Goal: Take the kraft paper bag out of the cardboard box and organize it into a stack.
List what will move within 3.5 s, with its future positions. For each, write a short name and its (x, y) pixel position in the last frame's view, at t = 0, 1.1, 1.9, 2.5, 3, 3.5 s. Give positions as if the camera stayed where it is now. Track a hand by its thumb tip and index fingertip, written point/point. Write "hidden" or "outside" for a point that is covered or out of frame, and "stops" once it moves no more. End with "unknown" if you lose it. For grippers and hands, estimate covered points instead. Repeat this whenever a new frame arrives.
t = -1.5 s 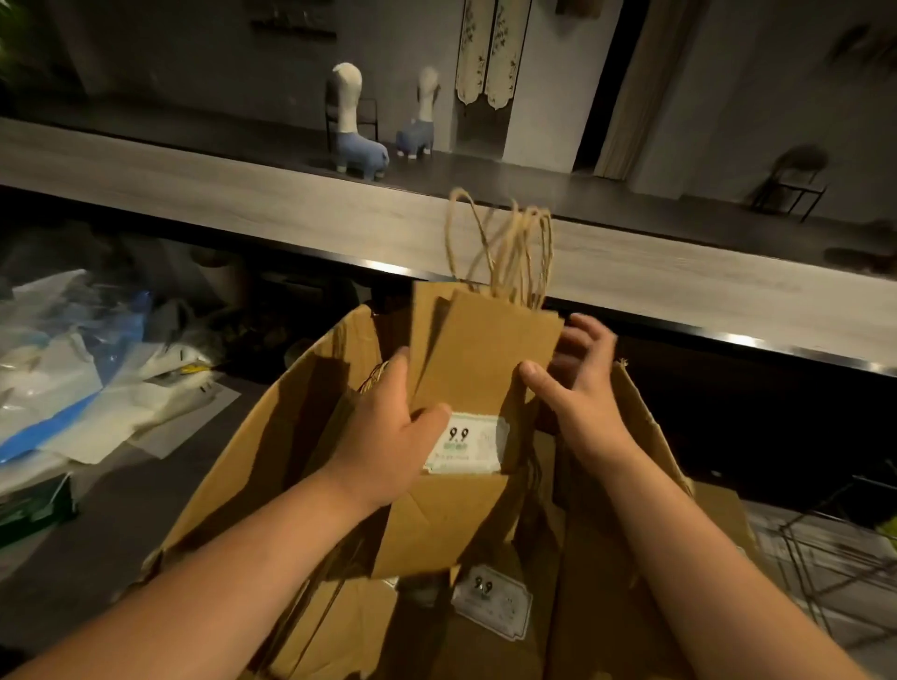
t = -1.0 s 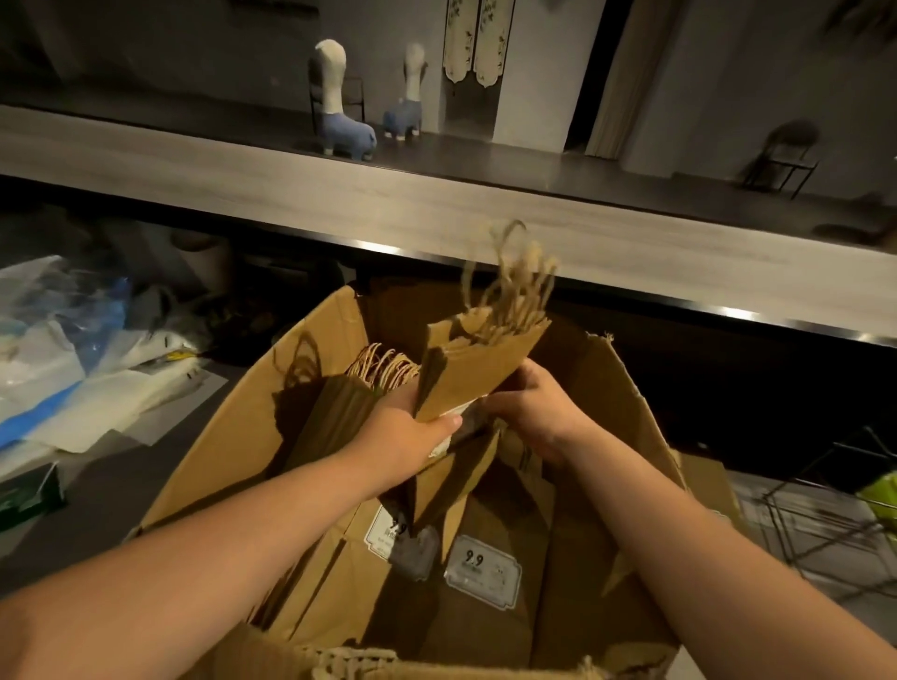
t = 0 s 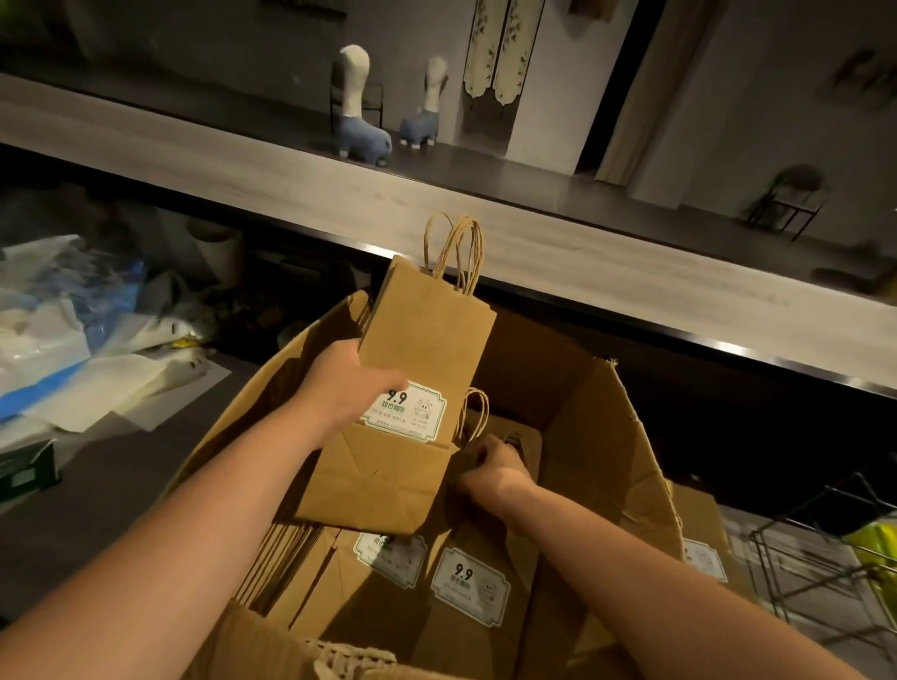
bundle of kraft paper bags: (404, 400) (424, 363) (522, 417) (569, 386) outside (795, 602)
left hand: (404, 375)/(405, 370) (402, 344)/(397, 316) (482, 425)/(481, 398) (513, 413)/(520, 397) (801, 490)/(821, 442) (699, 589)/(654, 525)
right hand: (455, 485)/(462, 456) (592, 340)/(577, 338) (525, 397)/(533, 365) (567, 394)/(569, 375) (873, 499)/(872, 464) (742, 614)/(732, 579)

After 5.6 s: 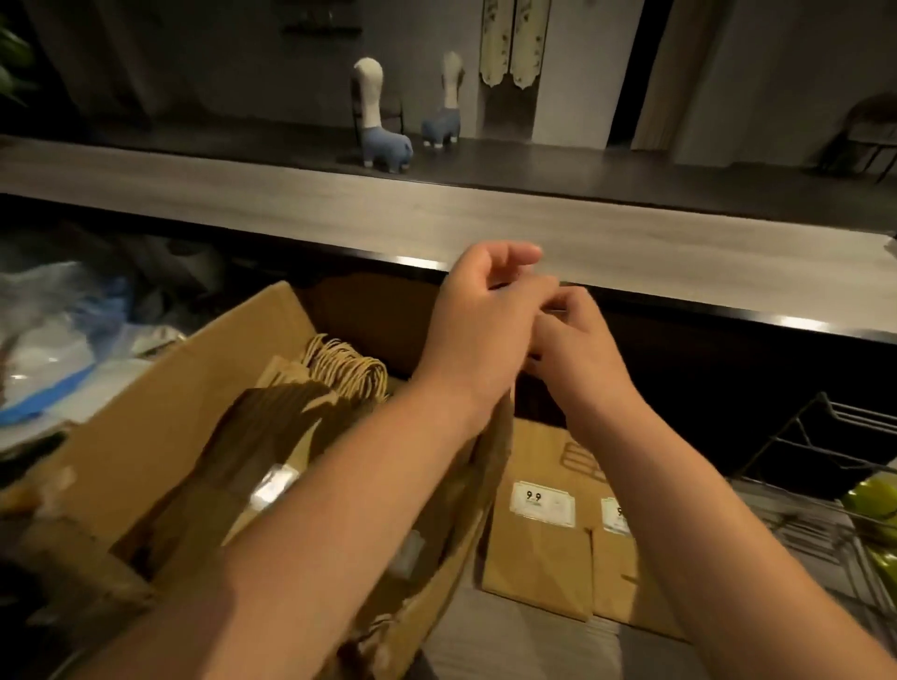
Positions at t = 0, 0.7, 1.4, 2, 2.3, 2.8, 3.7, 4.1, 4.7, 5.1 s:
bundle of kraft paper bags: (287, 484) (287, 493) (288, 483) (256, 398) (227, 391) (225, 410) (255, 430) (282, 438) (286, 378) (318, 391)
left hand: (550, 272)/(551, 245) (247, 406)/(256, 396) (295, 451)/(311, 426) (257, 369)/(258, 355) (211, 350)/(227, 351) (205, 369)/(221, 353) (261, 393)/(269, 392) (277, 387)/(296, 379) (256, 377)/(254, 334) (291, 396)/(283, 371)
right hand: (520, 309)/(521, 299) (300, 436)/(277, 397) (298, 405)/(305, 388) (331, 416)/(337, 372) (296, 448)/(280, 396) (313, 427)/(301, 395) (350, 381)/(330, 384) (324, 356)/(297, 319) (280, 335)/(335, 269) (341, 365)/(339, 336)

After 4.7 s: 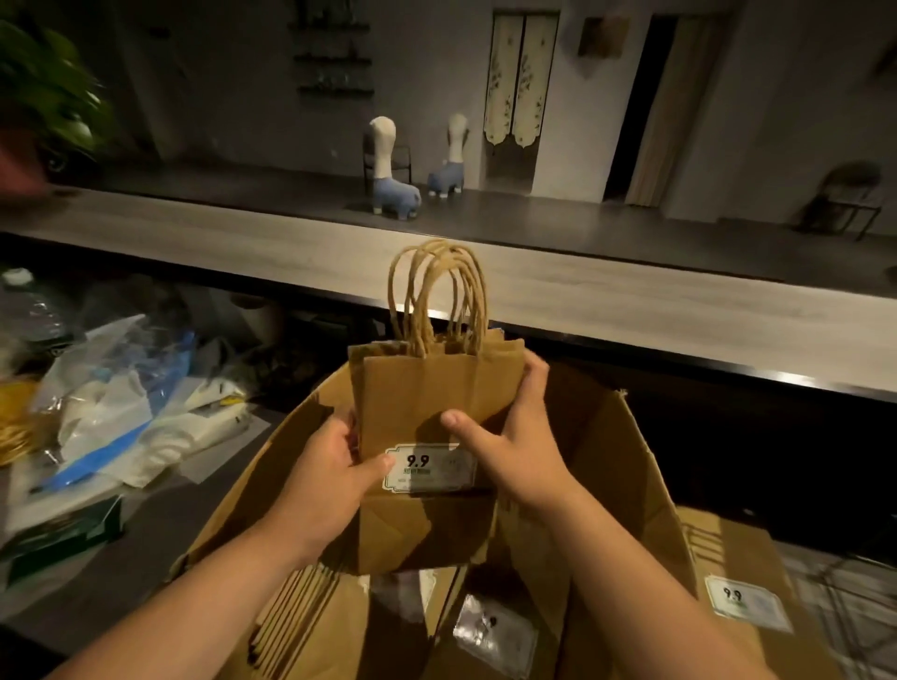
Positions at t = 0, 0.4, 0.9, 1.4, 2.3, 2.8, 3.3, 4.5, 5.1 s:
bundle of kraft paper bags: (429, 456) (442, 464) (384, 433) (370, 414) (624, 343) outside outside (765, 614) (769, 614)
left hand: (396, 453)/(396, 408) (423, 472)/(421, 446) (367, 442)/(357, 427) (356, 419)/(357, 408) (590, 370)/(560, 336) (850, 669)/(782, 590) outside (731, 629)/(687, 599) (740, 623)/(693, 593)
right hand: (438, 413)/(489, 344) (468, 438)/(464, 406) (411, 418)/(416, 385) (416, 392)/(418, 381) (660, 350)/(643, 345) outside outside (773, 650)/(836, 621) (769, 644)/(826, 617)

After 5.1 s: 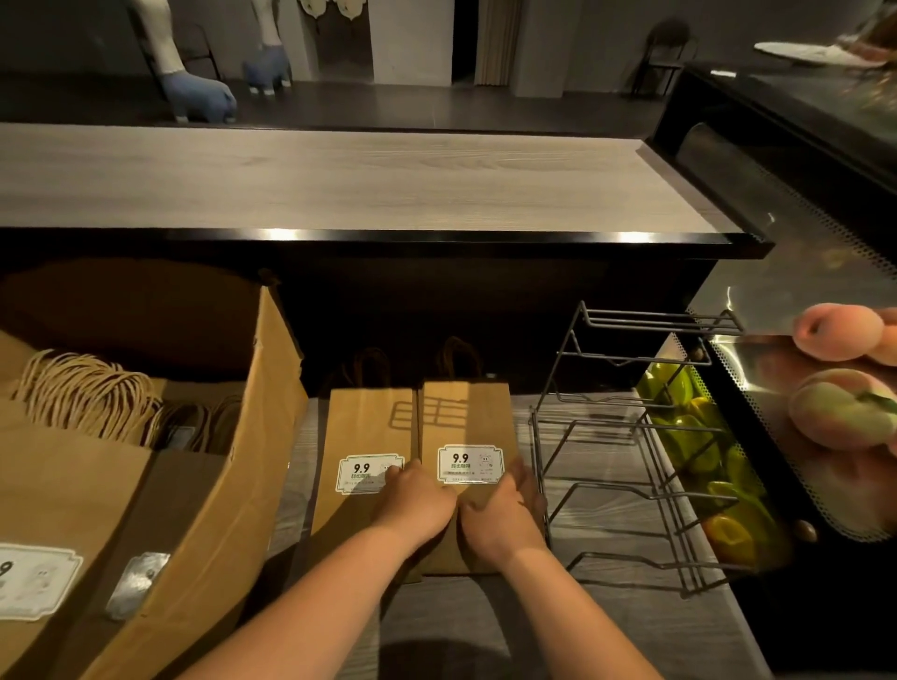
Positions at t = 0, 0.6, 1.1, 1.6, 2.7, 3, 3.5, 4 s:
bundle of kraft paper bags: (468, 470) (466, 468) (389, 434) stops
bundle of kraft paper bags: (144, 575) (144, 575) (144, 575) (144, 575) (144, 575) (145, 590) (102, 577) outside
left hand: (449, 484)/(423, 468) (443, 484)/(425, 458) (304, 322)/(308, 291) (38, 498)/(62, 504) (39, 555)/(74, 543) (37, 558)/(73, 544) (23, 590)/(48, 574) (32, 502)/(25, 498)
right hand: (468, 496)/(523, 454) (458, 492)/(509, 453) (315, 327)/(320, 289) (57, 505)/(57, 492) (147, 536)/(102, 524) (153, 534)/(102, 516) (134, 488)/(107, 504) (27, 420)/outside

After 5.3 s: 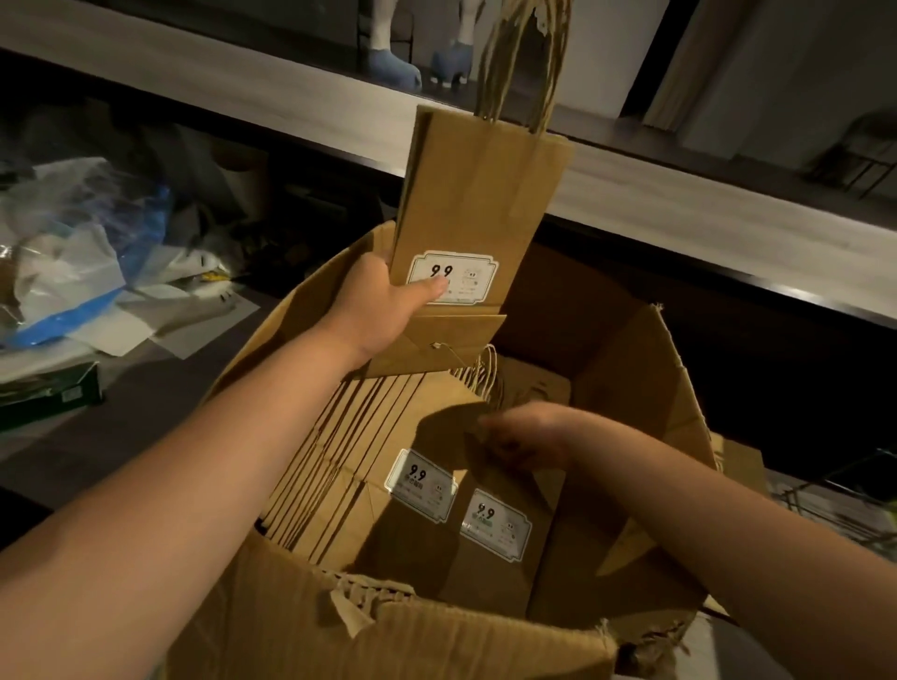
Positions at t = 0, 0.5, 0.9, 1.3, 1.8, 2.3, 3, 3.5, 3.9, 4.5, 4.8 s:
bundle of kraft paper bags: (462, 252) (439, 233) (435, 230) (436, 230) (435, 232) (530, 338) (543, 392) (585, 339) outside (770, 561) (690, 509)
left hand: (445, 276)/(452, 264) (420, 253)/(424, 257) (417, 251)/(424, 252) (418, 248)/(422, 254) (414, 260)/(417, 266) (480, 317)/(461, 311) (498, 420)/(500, 407) (546, 349)/(545, 328) (812, 363)/(812, 335) (750, 569)/(696, 495) (671, 500)/(624, 434)
right hand: (478, 425)/(483, 439) (456, 440)/(484, 399) (465, 439)/(484, 401) (468, 422)/(490, 386) (447, 457)/(419, 429) (577, 325)/(582, 301) (554, 398)/(547, 371) (614, 340)/(620, 306) outside (802, 570)/(786, 535) (716, 491)/(726, 464)

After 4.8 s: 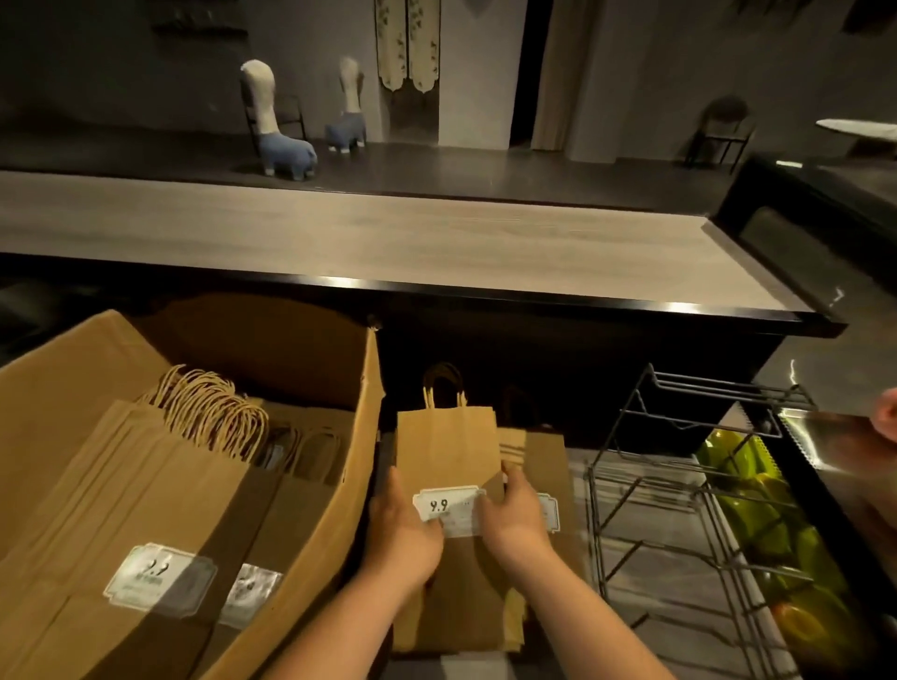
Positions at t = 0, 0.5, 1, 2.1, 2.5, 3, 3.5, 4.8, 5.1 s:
bundle of kraft paper bags: (547, 512) (547, 512) (525, 513) (523, 471) stops
bundle of kraft paper bags: (448, 519) (424, 514) (436, 514) (364, 546) stops
bundle of kraft paper bags: (161, 572) (161, 572) (161, 572) (161, 572) (161, 572) (161, 572) (180, 576) (131, 548) (75, 464)
left hand: (432, 515)/(388, 459) (402, 484)/(373, 474) (444, 502)/(396, 473) (306, 311)/(310, 293) (126, 430)/(139, 439) (90, 501)/(102, 507) (94, 505)/(112, 494) (143, 533)/(152, 498) (94, 440)/(102, 431)
right hand: (477, 493)/(500, 460) (440, 478)/(462, 458) (513, 508)/(563, 480) (296, 344)/(321, 302) (158, 428)/(173, 405) (184, 502)/(127, 464) (202, 526)/(148, 474) (160, 472)/(152, 435) (158, 378)/(182, 342)

